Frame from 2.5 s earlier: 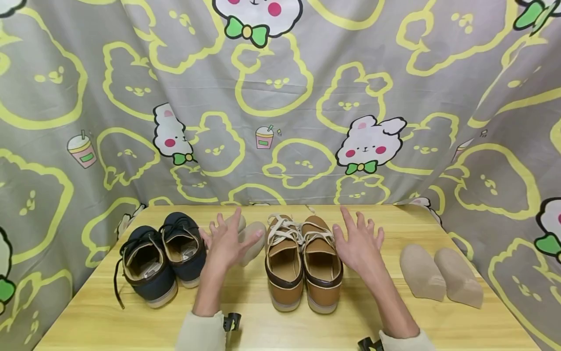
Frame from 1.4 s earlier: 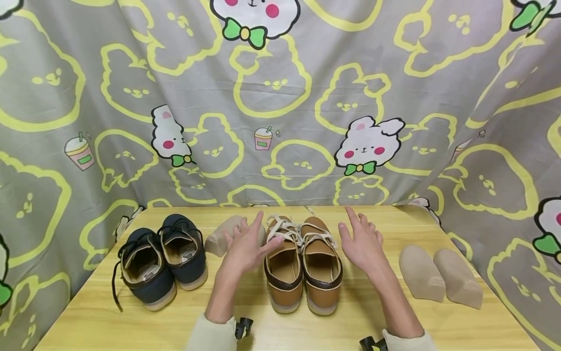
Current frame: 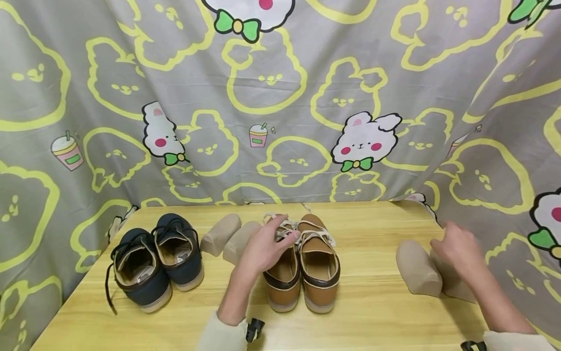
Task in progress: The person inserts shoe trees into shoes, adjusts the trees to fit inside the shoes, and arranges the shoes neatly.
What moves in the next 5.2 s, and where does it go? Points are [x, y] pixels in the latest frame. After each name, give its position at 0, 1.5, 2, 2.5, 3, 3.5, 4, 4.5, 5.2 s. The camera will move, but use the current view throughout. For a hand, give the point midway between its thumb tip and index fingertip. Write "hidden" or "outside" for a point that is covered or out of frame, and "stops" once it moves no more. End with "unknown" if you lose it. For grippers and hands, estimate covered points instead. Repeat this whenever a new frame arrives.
beige shoe tree: [454, 283] hidden hidden [450, 256] [435, 243] [411, 232] [386, 235] [362, 236] [345, 251]
left hand: [293, 224] [309, 239] [309, 244] [314, 249] [317, 259] [318, 261] unknown

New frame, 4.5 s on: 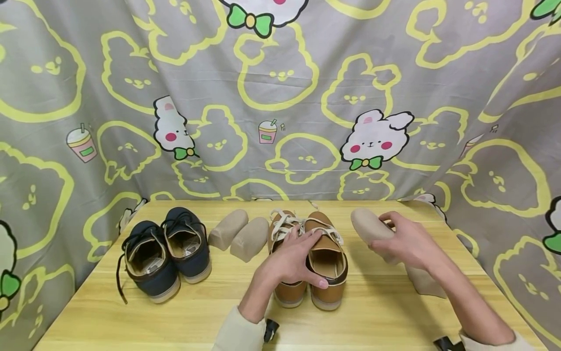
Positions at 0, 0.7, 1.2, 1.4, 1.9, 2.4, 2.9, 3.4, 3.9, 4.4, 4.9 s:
beige shoe tree: [375, 234] [359, 248] [350, 264] [350, 265] [349, 271] [343, 269] [335, 266] [333, 265] [332, 265] [327, 262] [327, 261]
right hand: [375, 233] [358, 250] [351, 268] [351, 270] [350, 276] [345, 274] [338, 270] [339, 269] [338, 269] [334, 265] [331, 265]

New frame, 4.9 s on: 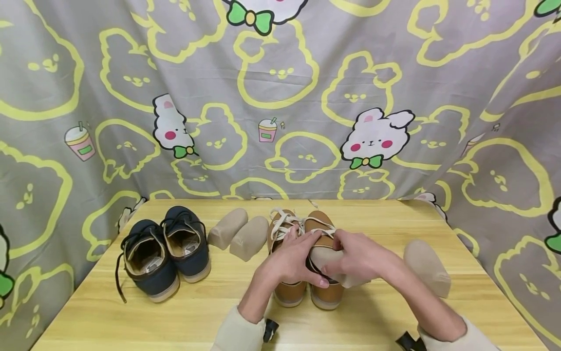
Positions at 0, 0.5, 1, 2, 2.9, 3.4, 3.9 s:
beige shoe tree: [327, 260] [329, 261] [330, 261] [338, 258] [331, 262] [327, 260] [326, 259]
right hand: [331, 264] [333, 264] [327, 261] [336, 247] [324, 254] [326, 252] [327, 250]

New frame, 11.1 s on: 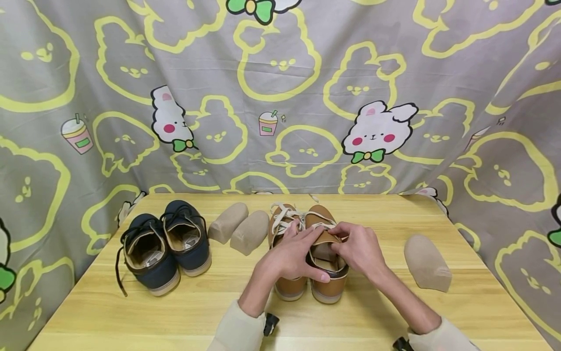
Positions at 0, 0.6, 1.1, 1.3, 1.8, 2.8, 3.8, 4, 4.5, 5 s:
right hand: [332, 241] [333, 242] [333, 243] [333, 243] [333, 243] [335, 242] [334, 242] [334, 241] [338, 238] [365, 229]

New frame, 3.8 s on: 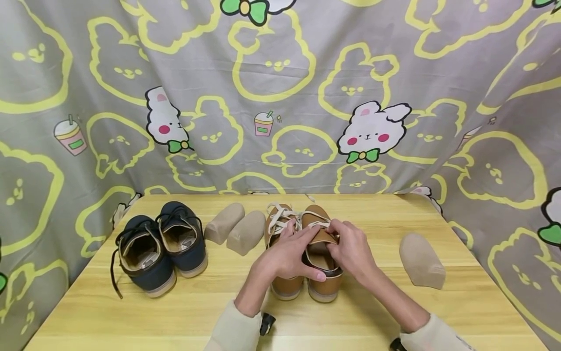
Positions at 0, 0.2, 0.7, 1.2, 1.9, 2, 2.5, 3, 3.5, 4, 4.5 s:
beige shoe tree: [422, 260] [422, 260] [422, 260] [422, 260] [422, 260] [422, 260] [419, 260] [417, 259] [415, 260] [402, 249] [398, 245]
right hand: [330, 241] [329, 241] [333, 237] [360, 228] [416, 232] [420, 235] [424, 247] [419, 257] [419, 257] [417, 247] [413, 251]

